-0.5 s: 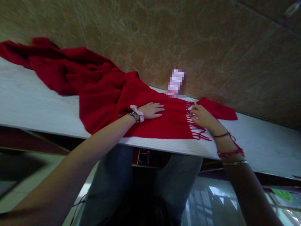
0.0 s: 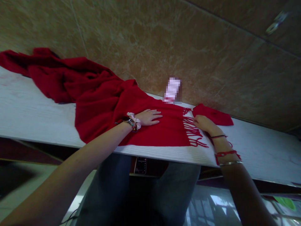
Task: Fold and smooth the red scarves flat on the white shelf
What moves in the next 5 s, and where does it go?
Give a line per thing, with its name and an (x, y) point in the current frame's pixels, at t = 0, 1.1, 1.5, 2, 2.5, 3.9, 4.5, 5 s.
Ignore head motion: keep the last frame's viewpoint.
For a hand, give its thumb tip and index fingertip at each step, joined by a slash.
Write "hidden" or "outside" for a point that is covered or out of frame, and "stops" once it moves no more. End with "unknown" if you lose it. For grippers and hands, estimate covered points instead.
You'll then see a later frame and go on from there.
red fringed scarf: (136, 108) (140, 121) (143, 121) (139, 123) (129, 121) (130, 122) (131, 122) (134, 122)
left hand: (159, 122)/(162, 117) (154, 109)/(153, 103) (149, 109)/(148, 103) (148, 107)/(148, 102) (114, 91)/(111, 86) unknown
right hand: (195, 121)/(194, 124) (184, 113)/(182, 111) (179, 114)/(178, 111) (173, 112)/(172, 107) (177, 114)/(177, 109) (181, 108)/(179, 105) (189, 115)/(187, 111) (180, 115)/(177, 112)

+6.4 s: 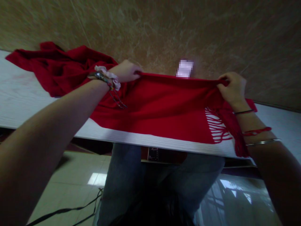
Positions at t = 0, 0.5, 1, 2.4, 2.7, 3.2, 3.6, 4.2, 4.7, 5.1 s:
red fringed scarf: (148, 105) (142, 112) (140, 116) (146, 105) (145, 106) (146, 106) (146, 104) (147, 102) (150, 104) (151, 105)
left hand: (139, 75)/(140, 75) (118, 77)/(119, 75) (111, 112)/(119, 106) (135, 110)/(141, 109) (128, 111)/(135, 113) (135, 116)/(138, 114) (142, 118)/(151, 119) (145, 115)/(148, 115) (144, 110)/(147, 112) (146, 112)/(149, 113)
right hand: (217, 84)/(214, 82) (203, 104)/(200, 105) (203, 128)/(199, 130) (203, 117)/(199, 117) (205, 119)/(201, 119) (205, 127)/(199, 128) (207, 128)/(201, 128) (198, 129)/(193, 126) (201, 123)/(192, 119) (201, 120)/(197, 119)

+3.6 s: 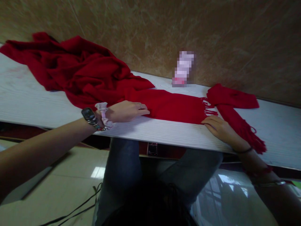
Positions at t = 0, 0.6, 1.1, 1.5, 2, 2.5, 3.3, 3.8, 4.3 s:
red fringed scarf: (143, 99) (144, 97) (148, 99) (148, 100) (145, 100) (142, 100) (142, 96) (148, 76) (145, 80)
left hand: (140, 113)/(149, 114) (143, 110)/(146, 111) (142, 105)/(145, 107) (143, 107)/(147, 108) (140, 113)/(145, 114) (151, 118)/(154, 114) (151, 110)/(153, 107) (134, 64)/(136, 62) (124, 62)/(127, 64)
right hand: (206, 124)/(200, 124) (197, 125)/(191, 122) (200, 119)/(191, 115) (200, 116)/(196, 115) (200, 118)/(198, 119) (199, 118)/(196, 117) (204, 109)/(201, 111) (232, 56)/(226, 54) (215, 65)/(211, 67)

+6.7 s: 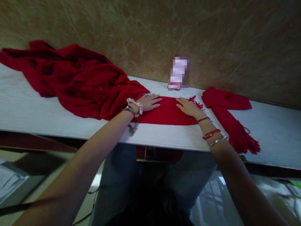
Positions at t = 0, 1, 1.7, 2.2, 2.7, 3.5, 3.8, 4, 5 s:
red fringed scarf: (143, 114) (134, 98) stops
right hand: (177, 105)/(175, 99) (185, 107)/(182, 108) (201, 105)/(199, 107) (198, 109)/(197, 110) (191, 111)/(189, 112) (199, 107)/(197, 110) (190, 112)/(191, 112) (197, 112)/(199, 111) (189, 111)/(188, 111)

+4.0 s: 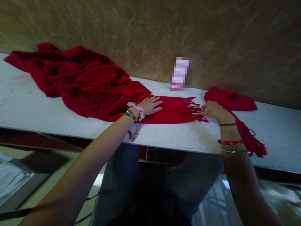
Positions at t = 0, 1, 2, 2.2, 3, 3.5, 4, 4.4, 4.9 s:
left hand: (160, 108)/(162, 102) (160, 109)/(162, 102) (160, 108)/(162, 102) (161, 108)/(162, 102) (160, 109)/(162, 102) (163, 109)/(167, 103) (173, 102)/(172, 96) (173, 105)/(171, 99) (172, 104)/(172, 95)
right hand: (199, 112)/(201, 112) (191, 111)/(190, 112) (194, 108)/(191, 108) (196, 111)/(194, 113) (200, 109)/(194, 112) (191, 109)/(186, 106) (179, 105)/(177, 100) (194, 101)/(191, 97) (193, 102)/(190, 100)

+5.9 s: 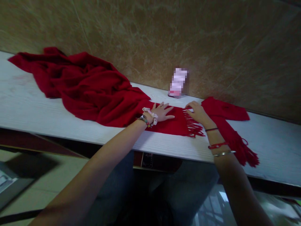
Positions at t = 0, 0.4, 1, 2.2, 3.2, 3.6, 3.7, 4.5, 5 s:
red fringed scarf: (134, 110) (134, 110) (134, 110) (134, 110) (134, 110) (134, 110) (134, 110) (134, 110) (131, 101)
left hand: (174, 118)/(172, 109) (173, 120)/(171, 110) (172, 118)/(171, 109) (173, 118)/(172, 110) (174, 119)/(173, 110) (168, 113)/(164, 105) (169, 113)/(166, 106) (153, 124)/(158, 116) (151, 124)/(159, 114)
right hand: (187, 111)/(185, 110) (193, 111)/(190, 110) (187, 111)/(185, 107) (184, 121)/(181, 121) (186, 115)/(184, 111) (184, 122)/(184, 114) (186, 120)/(186, 112) (167, 124)/(163, 117) (173, 125)/(171, 116)

